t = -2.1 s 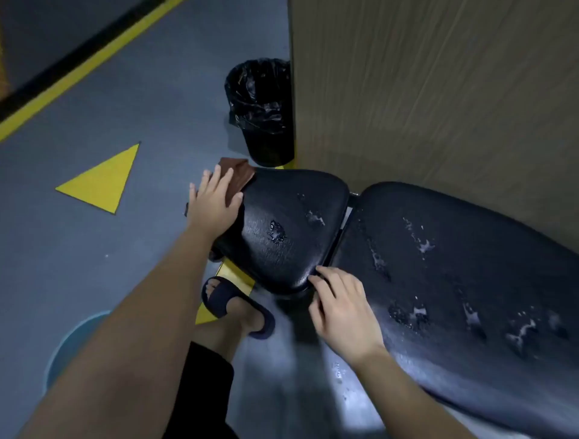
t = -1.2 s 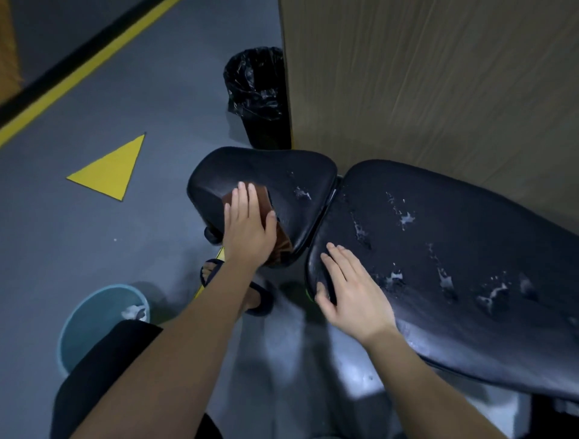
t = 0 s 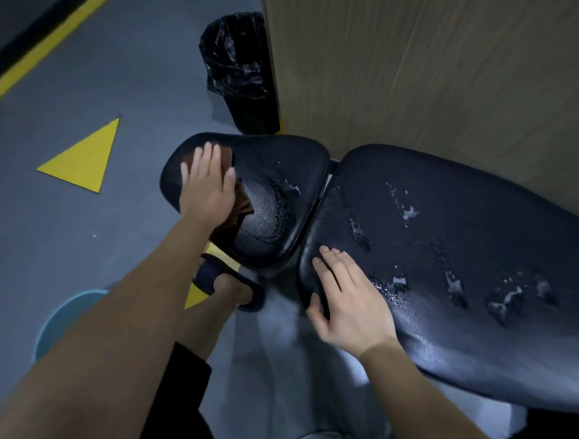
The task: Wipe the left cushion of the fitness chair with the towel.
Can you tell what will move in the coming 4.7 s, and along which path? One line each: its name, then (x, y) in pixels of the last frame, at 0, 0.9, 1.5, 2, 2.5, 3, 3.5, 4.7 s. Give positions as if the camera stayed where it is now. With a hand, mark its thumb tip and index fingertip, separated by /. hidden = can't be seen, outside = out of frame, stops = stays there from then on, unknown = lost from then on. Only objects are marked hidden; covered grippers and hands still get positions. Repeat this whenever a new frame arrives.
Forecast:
brown folded towel: (222, 186) (242, 209) (315, 183) (252, 201) (322, 181) (315, 273) (351, 179) (387, 170)
left hand: (228, 168)/(213, 147) (238, 197)/(231, 169) (327, 188)/(329, 166) (258, 191)/(250, 163) (332, 196)/(335, 173) (330, 277)/(324, 235) (364, 171)/(358, 137) (402, 165)/(408, 133)
right hand: (319, 296)/(322, 260) (321, 292)/(321, 261) (323, 290)/(322, 257) (321, 293)/(322, 259) (326, 290)/(325, 259) (426, 327)/(443, 287) (427, 330)/(435, 286) (429, 334)/(434, 288)

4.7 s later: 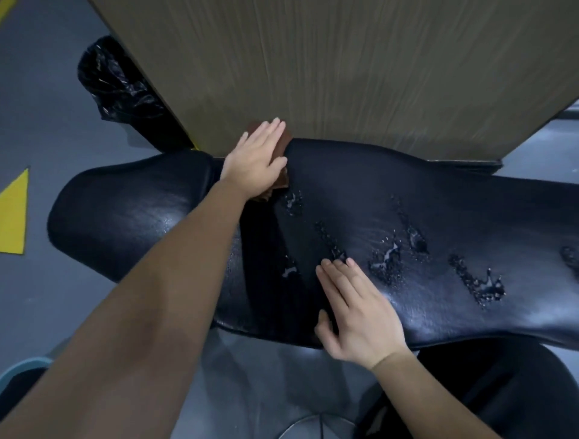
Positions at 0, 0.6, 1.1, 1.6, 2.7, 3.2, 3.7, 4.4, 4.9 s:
brown folded towel: (270, 163) (249, 278) (247, 195) (285, 232) (289, 183) (276, 278) (317, 183) (271, 270) (345, 188)
left hand: (280, 156)/(279, 124) (252, 290)/(261, 242) (248, 190)/(250, 157) (297, 238)/(293, 197) (299, 185)/(297, 152) (286, 281)/(288, 239) (329, 178)/(325, 147) (280, 264)/(266, 229) (360, 186)/(360, 157)
right hand: (326, 310)/(323, 266) (328, 309)/(327, 272) (325, 307)/(328, 268) (330, 307)/(332, 268) (398, 286)/(407, 253) (395, 288)/(406, 259) (398, 285)/(409, 253) (394, 290)/(404, 259) (400, 286)/(409, 252)

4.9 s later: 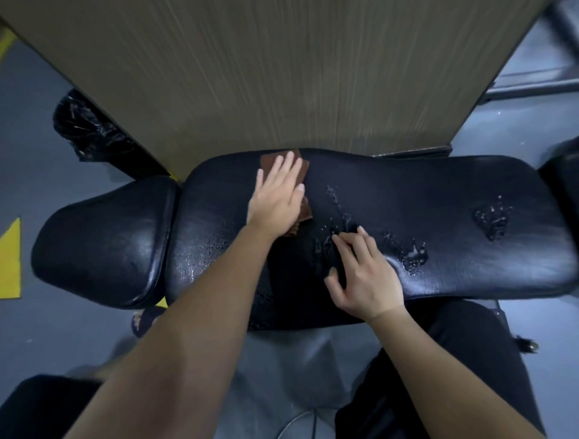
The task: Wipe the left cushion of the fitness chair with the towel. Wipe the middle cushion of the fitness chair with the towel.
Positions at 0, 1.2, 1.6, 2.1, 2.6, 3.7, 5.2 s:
brown folded towel: (286, 188) (275, 181) (323, 272) (278, 188) (361, 208) (375, 218) (402, 206)
left hand: (297, 184)/(296, 159) (238, 267)/(229, 240) (234, 270)/(223, 244) (234, 268)/(223, 242) (233, 268)/(223, 243) (236, 263)/(227, 243) (303, 261)/(282, 233)
right hand: (337, 265)/(343, 235) (257, 188)/(272, 155) (328, 295)/(315, 250) (262, 193)/(273, 163) (340, 213)/(359, 184) (352, 221)/(372, 191) (382, 210)/(393, 179)

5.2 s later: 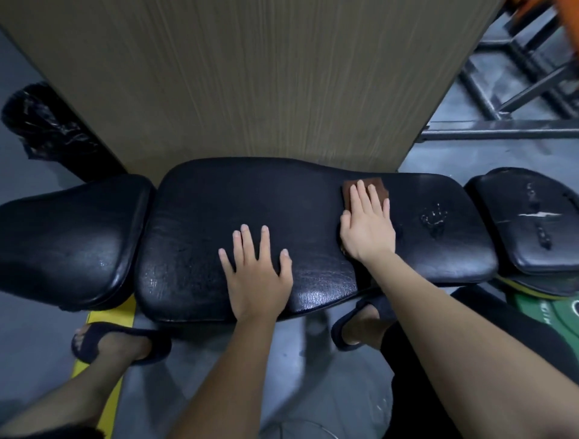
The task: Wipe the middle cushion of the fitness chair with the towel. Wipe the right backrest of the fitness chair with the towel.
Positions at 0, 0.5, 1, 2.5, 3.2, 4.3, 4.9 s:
brown folded towel: (365, 208) (319, 251) (416, 215) (373, 221) (407, 223) (493, 188) (538, 207)
left hand: (280, 254)/(260, 230) (272, 246)/(253, 232) (316, 245)/(300, 222) (316, 243)/(303, 222) (321, 245)/(305, 222) (516, 192)/(497, 161) (544, 221)/(557, 191)
right hand: (349, 211)/(357, 186) (315, 278)/(304, 243) (394, 217)/(408, 191) (370, 247)/(359, 215) (387, 236)/(393, 206) outside/(577, 247) outside/(575, 242)

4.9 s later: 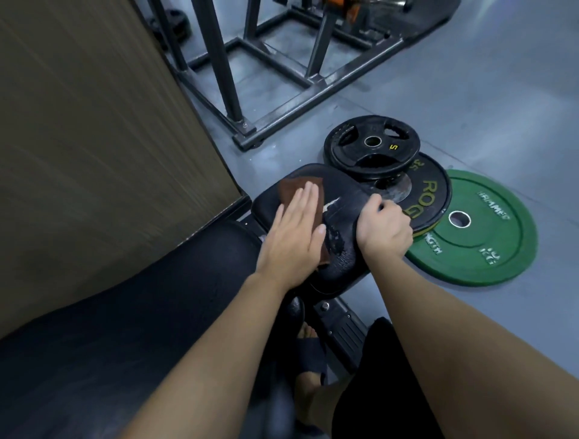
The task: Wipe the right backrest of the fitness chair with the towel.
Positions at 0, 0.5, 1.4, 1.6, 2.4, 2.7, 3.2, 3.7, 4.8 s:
brown folded towel: (304, 213) (310, 176) (316, 235) (313, 205) (356, 230) (332, 179) (360, 226) (253, 197) (288, 172)
left hand: (318, 224)/(310, 186) (322, 168)/(315, 146) (270, 289)/(256, 257) (271, 289)/(252, 256) (260, 291)/(243, 262) (263, 289)/(243, 259) (260, 289)/(241, 259) (267, 284)/(236, 254) (268, 279)/(237, 250)
right hand: (381, 197)/(370, 213) (388, 205)/(377, 222) (296, 251)/(303, 213) (285, 218)/(297, 185) (333, 249)/(351, 208) (324, 180)/(343, 166) (343, 252)/(355, 208) (242, 203)/(252, 197) (269, 183)/(293, 175)

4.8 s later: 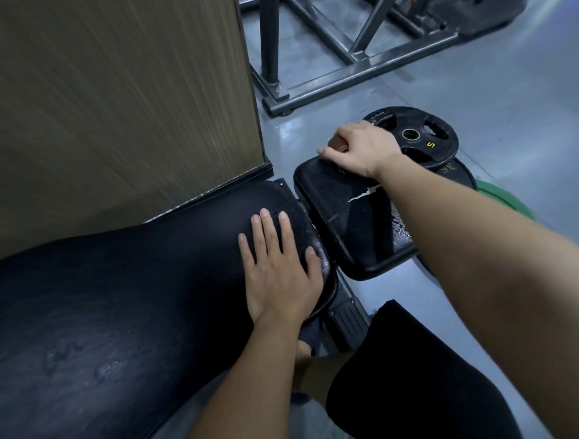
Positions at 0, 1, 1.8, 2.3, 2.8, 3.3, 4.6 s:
brown folded towel: (340, 144) (414, 184) (412, 181) (409, 239) (382, 262) (397, 248) (256, 341)
left hand: (308, 249)/(279, 213) (307, 249)/(278, 213) (310, 247)/(279, 210) (309, 246)/(279, 210) (308, 245)/(279, 211) (306, 239)/(280, 210) (149, 386)/(123, 337)
right hand: (319, 151)/(342, 148) (374, 182)/(434, 185) (383, 168)/(430, 183) (403, 207)/(430, 248) (373, 232)/(364, 257) (411, 208)/(401, 239) (244, 312)/(252, 331)

